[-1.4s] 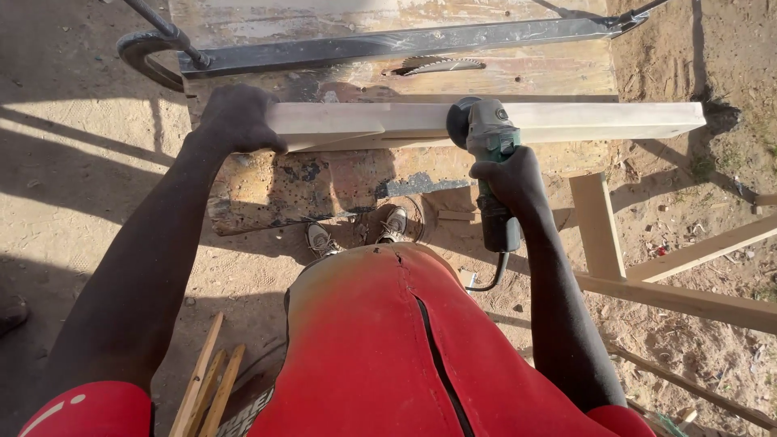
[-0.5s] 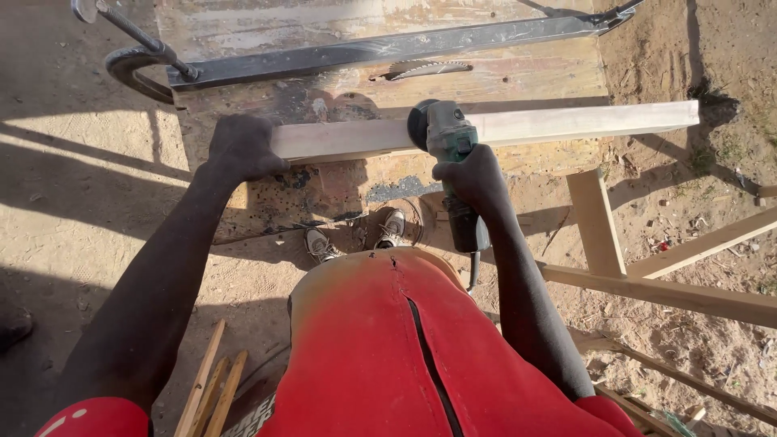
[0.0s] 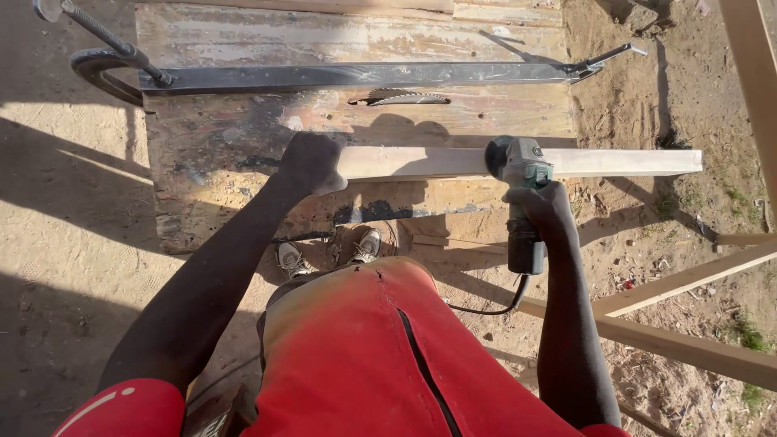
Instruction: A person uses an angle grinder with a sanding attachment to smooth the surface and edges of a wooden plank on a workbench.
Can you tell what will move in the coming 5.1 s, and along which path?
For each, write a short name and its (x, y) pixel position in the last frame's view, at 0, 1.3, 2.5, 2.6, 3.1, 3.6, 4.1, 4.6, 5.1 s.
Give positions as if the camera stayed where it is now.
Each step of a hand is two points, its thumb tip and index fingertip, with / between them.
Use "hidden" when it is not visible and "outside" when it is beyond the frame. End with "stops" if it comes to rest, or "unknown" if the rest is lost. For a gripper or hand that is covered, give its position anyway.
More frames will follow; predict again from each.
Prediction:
green and grey angle grinder: (524, 197) (413, 182) (476, 183) (475, 184) (415, 176) (385, 176) (352, 184) (352, 187) (360, 194)
left hand: (331, 174)/(335, 159) (314, 167)/(306, 134) (313, 177)/(299, 146) (303, 175)/(298, 149) (257, 181)/(251, 150) (177, 185)/(155, 179) (172, 187)/(147, 181) stops
right hand: (500, 200)/(510, 208) (394, 195)/(412, 190) (448, 190)/(470, 191) (444, 189)/(467, 190) (387, 185)/(408, 178) (359, 186)/(379, 182) (328, 199)/(348, 192) (324, 200)/(346, 194) (336, 210)/(358, 203)

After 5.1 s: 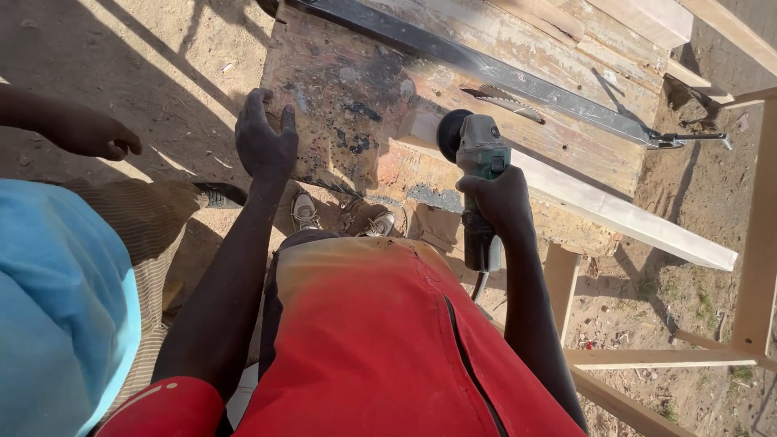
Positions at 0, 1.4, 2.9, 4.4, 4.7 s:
green and grey angle grinder: (482, 182) (481, 149) (554, 181) (536, 177) (598, 212)
left hand: (288, 108)/(270, 94) (273, 62)/(257, 74) (277, 64)/(264, 79) (292, 73)/(277, 94) (293, 73)/(274, 88)
right hand: (455, 189)/(471, 189) (447, 152)/(463, 160) (536, 168)/(545, 178) (519, 180)/(527, 179) (576, 206)/(584, 209)

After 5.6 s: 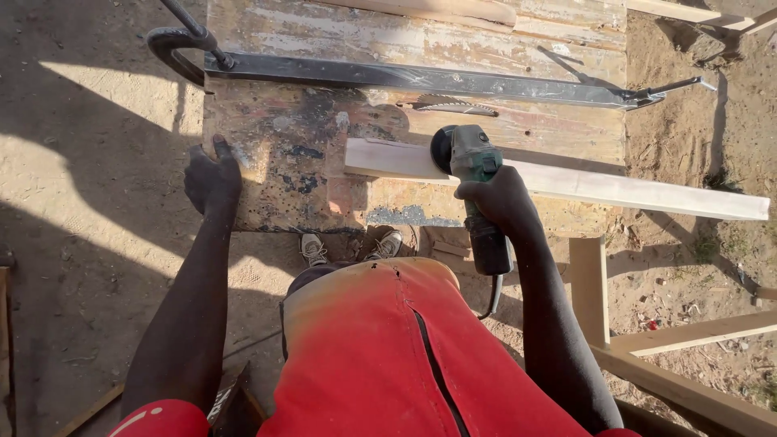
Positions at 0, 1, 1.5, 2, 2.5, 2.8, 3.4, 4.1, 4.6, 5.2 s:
green and grey angle grinder: (480, 192) (491, 161) (462, 180) (458, 187) (502, 190) (427, 175) (526, 215) (605, 213) (542, 206) (604, 220)
left hand: (215, 135)/(209, 151) (209, 142)/(203, 156) (210, 142)/(205, 157) (210, 142)/(203, 155) (204, 151)/(203, 161) (212, 151)/(212, 164) (225, 173)/(206, 165) (232, 189)/(207, 182) (239, 187)/(210, 181) (230, 186)/(203, 181)
right hand: (452, 196)/(468, 197) (457, 174)/(482, 163) (438, 180)/(452, 182) (436, 189)/(453, 192) (480, 192)/(492, 194) (397, 189)/(426, 180) (496, 218)/(513, 217) (583, 211)/(590, 215) (531, 216)/(539, 219) (586, 223)/(591, 228)

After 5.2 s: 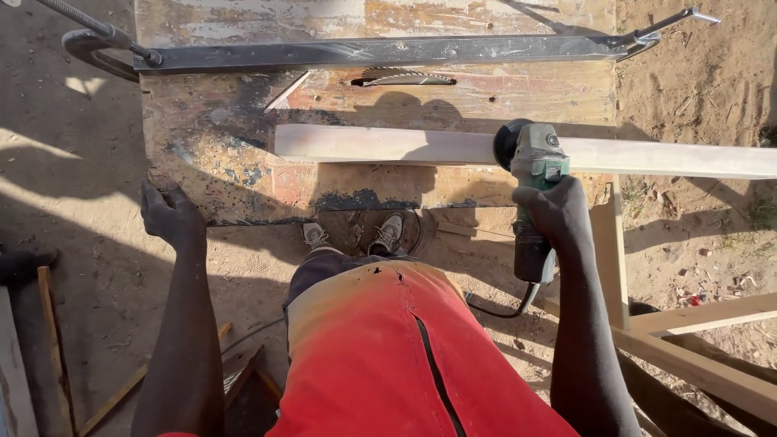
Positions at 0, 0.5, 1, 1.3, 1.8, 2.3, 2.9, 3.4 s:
green and grey angle grinder: (538, 194) (343, 155) (287, 148) (373, 189) (381, 199) (575, 224) (582, 303) (575, 300)
long pale wooden plank: (537, 152) (537, 152) (537, 152) (537, 152) (537, 152) (541, 154) (512, 150) (484, 146)
left hand: (168, 185)/(141, 182) (151, 186)/(132, 180) (141, 190)/(118, 181) (141, 191)/(119, 180) (258, 180)/(210, 134) (311, 167)/(315, 125) (435, 182)/(432, 152) (404, 192)/(378, 164)
right hand: (517, 200)/(525, 205) (314, 174)/(343, 163) (260, 168)/(293, 153) (342, 198)/(370, 192) (355, 212)/(381, 208) (552, 218)/(562, 230) (562, 296)/(569, 298) (554, 303)/(552, 300)

